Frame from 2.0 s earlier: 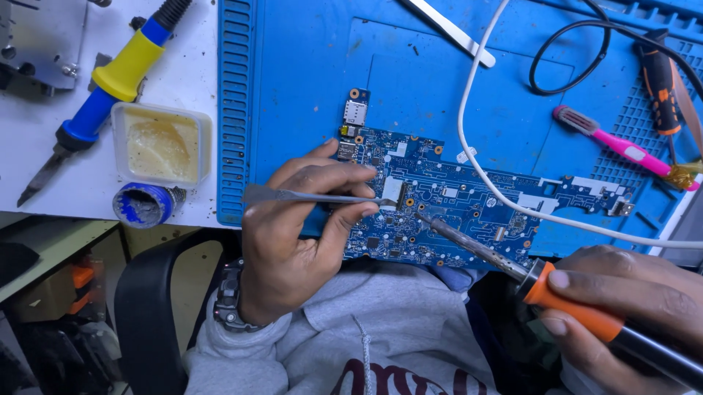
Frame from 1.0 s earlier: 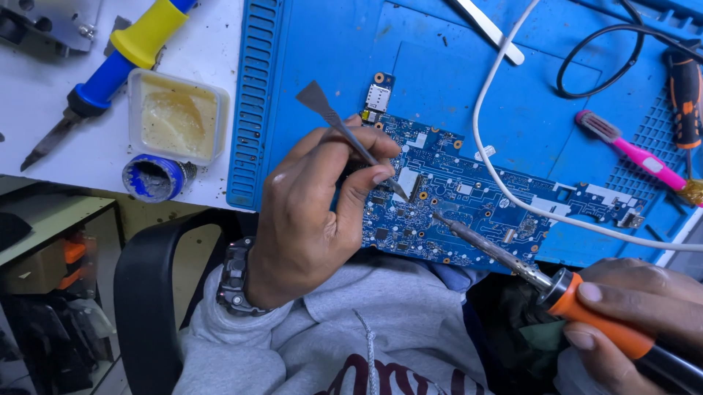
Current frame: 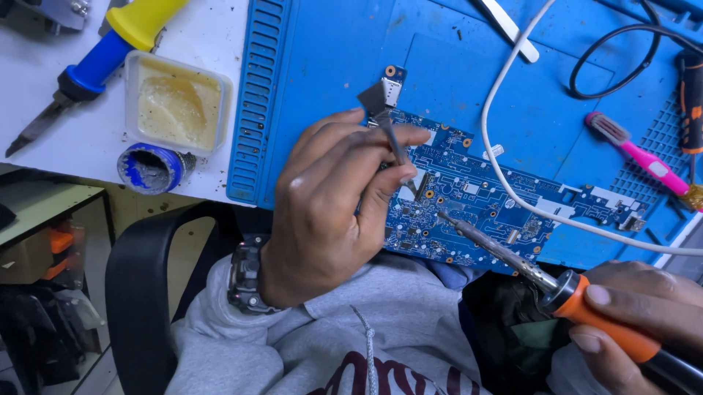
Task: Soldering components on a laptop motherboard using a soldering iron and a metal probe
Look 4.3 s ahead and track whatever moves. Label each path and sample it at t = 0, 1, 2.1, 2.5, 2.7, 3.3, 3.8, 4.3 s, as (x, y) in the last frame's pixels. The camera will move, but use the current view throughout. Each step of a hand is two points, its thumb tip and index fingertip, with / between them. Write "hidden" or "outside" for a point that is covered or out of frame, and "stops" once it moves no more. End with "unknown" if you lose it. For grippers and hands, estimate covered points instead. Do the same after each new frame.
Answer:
orange and black soldering iron: (574, 298) (579, 299) (575, 297) (579, 337) (558, 345) (556, 346) (552, 337) (529, 347)
flat-ended metal probe: (392, 138) (451, 107) (465, 123) (428, 170) (400, 191) (366, 196) (360, 196) (381, 211)
left hand: (415, 166)/(414, 153) (432, 159)/(434, 165) (439, 170)/(437, 164) (420, 175)/(420, 173) (416, 183)/(416, 182) (403, 180)/(407, 186) (399, 180)/(403, 191) (392, 175)/(409, 194)
right hand: (579, 329)/(586, 279) (583, 329)/(589, 273) (583, 330)/(590, 275) (588, 362)/(595, 309) (577, 341)/(557, 358) (562, 372)/(556, 354) (566, 376)/(572, 324) (537, 330)/outside

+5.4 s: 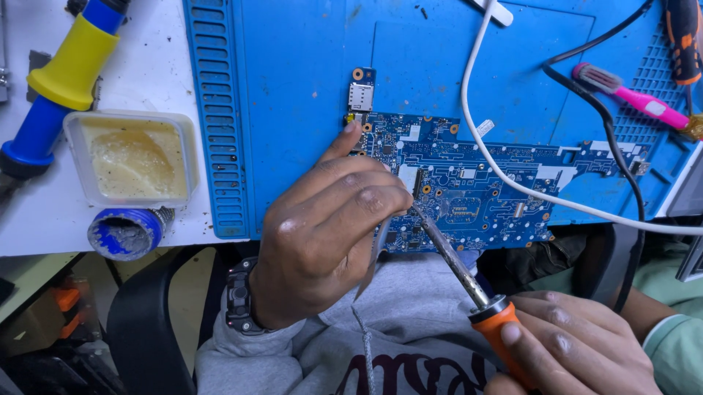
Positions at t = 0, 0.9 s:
orange and black soldering iron: (497, 320) (602, 316)
flat-ended metal probe: (380, 239) (273, 342)
left hand: (378, 192)/(406, 207) (320, 305)/(338, 271)
right hand: (485, 381)/(502, 319) (628, 382)/(614, 321)

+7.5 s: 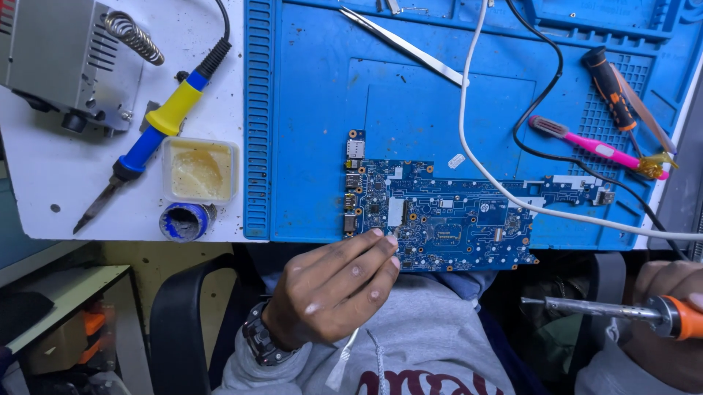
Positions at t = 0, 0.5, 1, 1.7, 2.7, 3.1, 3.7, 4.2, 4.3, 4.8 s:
orange and black soldering iron: hidden (617, 321) (570, 307) (568, 291) (545, 257) stops
flat-ended metal probe: (358, 327) (329, 313) (334, 288) (336, 262) (335, 238) (339, 241) stops
left hand: (399, 262)/(395, 265) (382, 268)/(382, 260) (350, 256)/(367, 241) (375, 239)/(376, 234) (373, 223)/(375, 225) (376, 222)/(378, 226) stops

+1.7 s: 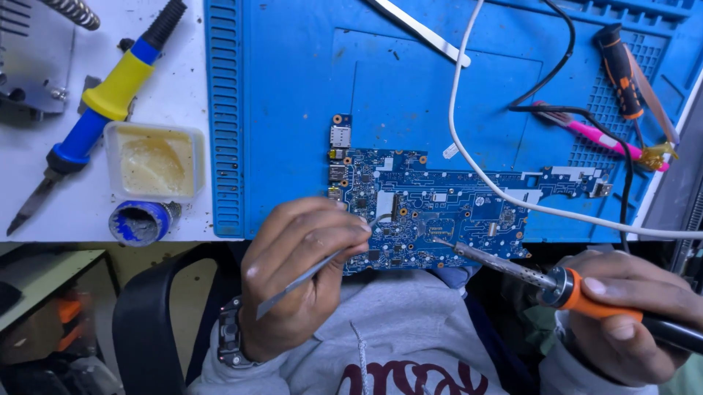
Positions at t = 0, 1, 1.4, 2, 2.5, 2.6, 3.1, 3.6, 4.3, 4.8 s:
orange and black soldering iron: (567, 289) (543, 251) stops
flat-ended metal probe: (321, 266) (319, 237) (324, 241) (326, 241) (325, 240) (325, 239) (325, 242) (333, 250) (341, 263) (327, 253)
left hand: (365, 239)/(366, 232) (362, 220)/(364, 222) (365, 218)/(368, 223) (362, 219)/(368, 222) (364, 219)/(368, 218) (366, 218)/(369, 218) (366, 220)/(371, 217) (361, 234)/(381, 217) (350, 239)/(380, 221) (353, 232)/(367, 227)
right hand: (616, 314)/(589, 285) (572, 266)/(556, 243) (571, 266)/(554, 242) (567, 265)/(553, 236) (564, 264)/(557, 237) (562, 264)/(557, 238) (563, 264)/(558, 238) stops

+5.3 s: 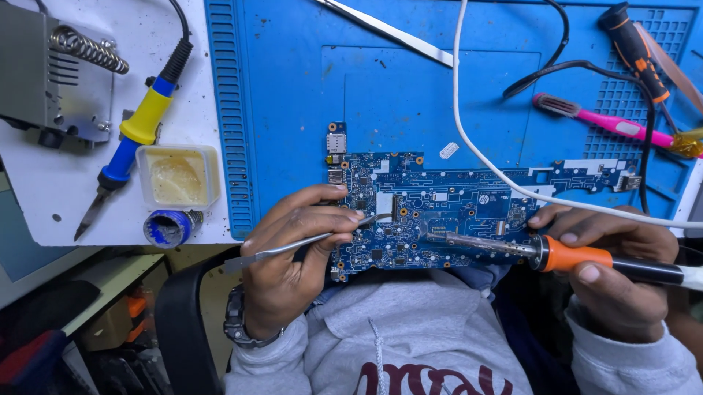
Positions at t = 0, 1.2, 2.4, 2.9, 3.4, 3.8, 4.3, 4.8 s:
orange and black soldering iron: (549, 253) (554, 257) (507, 325) (479, 337) (472, 329) (467, 324) (460, 322) (458, 317)
flat-ended metal probe: (310, 240) (305, 213) (353, 209) (353, 209) (356, 210) (356, 211) (358, 212) (361, 215)
left hand: (349, 233)/(353, 222) (351, 211)/(355, 212) (374, 209)/(374, 208) (372, 206)/(370, 207) (376, 204)/(370, 204) (377, 205)/(370, 203) (375, 206)/(370, 206) (380, 211)/(372, 208)
right hand: (575, 265)/(569, 239) (585, 278)/(570, 246) (500, 357)/(508, 316) (470, 355)/(495, 338) (465, 349)/(479, 333) (458, 345)/(477, 326) (445, 332)/(466, 326) (448, 335)/(462, 315)

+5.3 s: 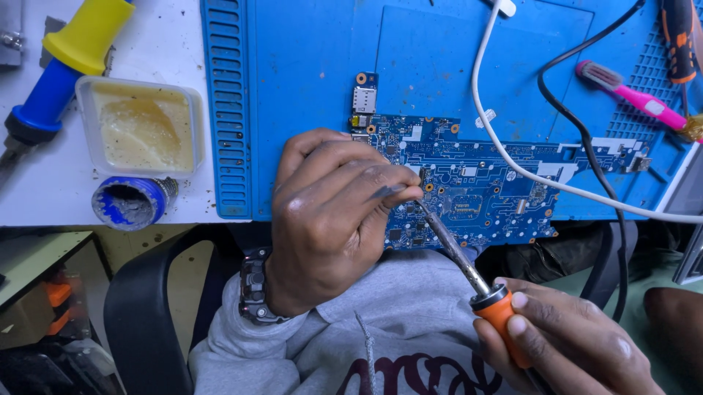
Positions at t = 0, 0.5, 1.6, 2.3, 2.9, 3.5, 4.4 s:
flat-ended metal probe: (393, 190) (378, 179) (401, 177) (397, 172) (445, 121) (455, 125) (422, 118)
left hand: (425, 184)/(414, 180) (419, 183)/(412, 188) (433, 181)/(415, 175) (428, 180)/(419, 180) (439, 158)/(434, 148) (435, 160)/(431, 159) (440, 154)/(438, 143)
right hand: (474, 321)/(508, 308) (473, 327)/(506, 306) (463, 323)/(497, 318) (467, 320)/(497, 318) (463, 319)/(500, 319) (464, 321)/(499, 318) (465, 320)/(495, 321)

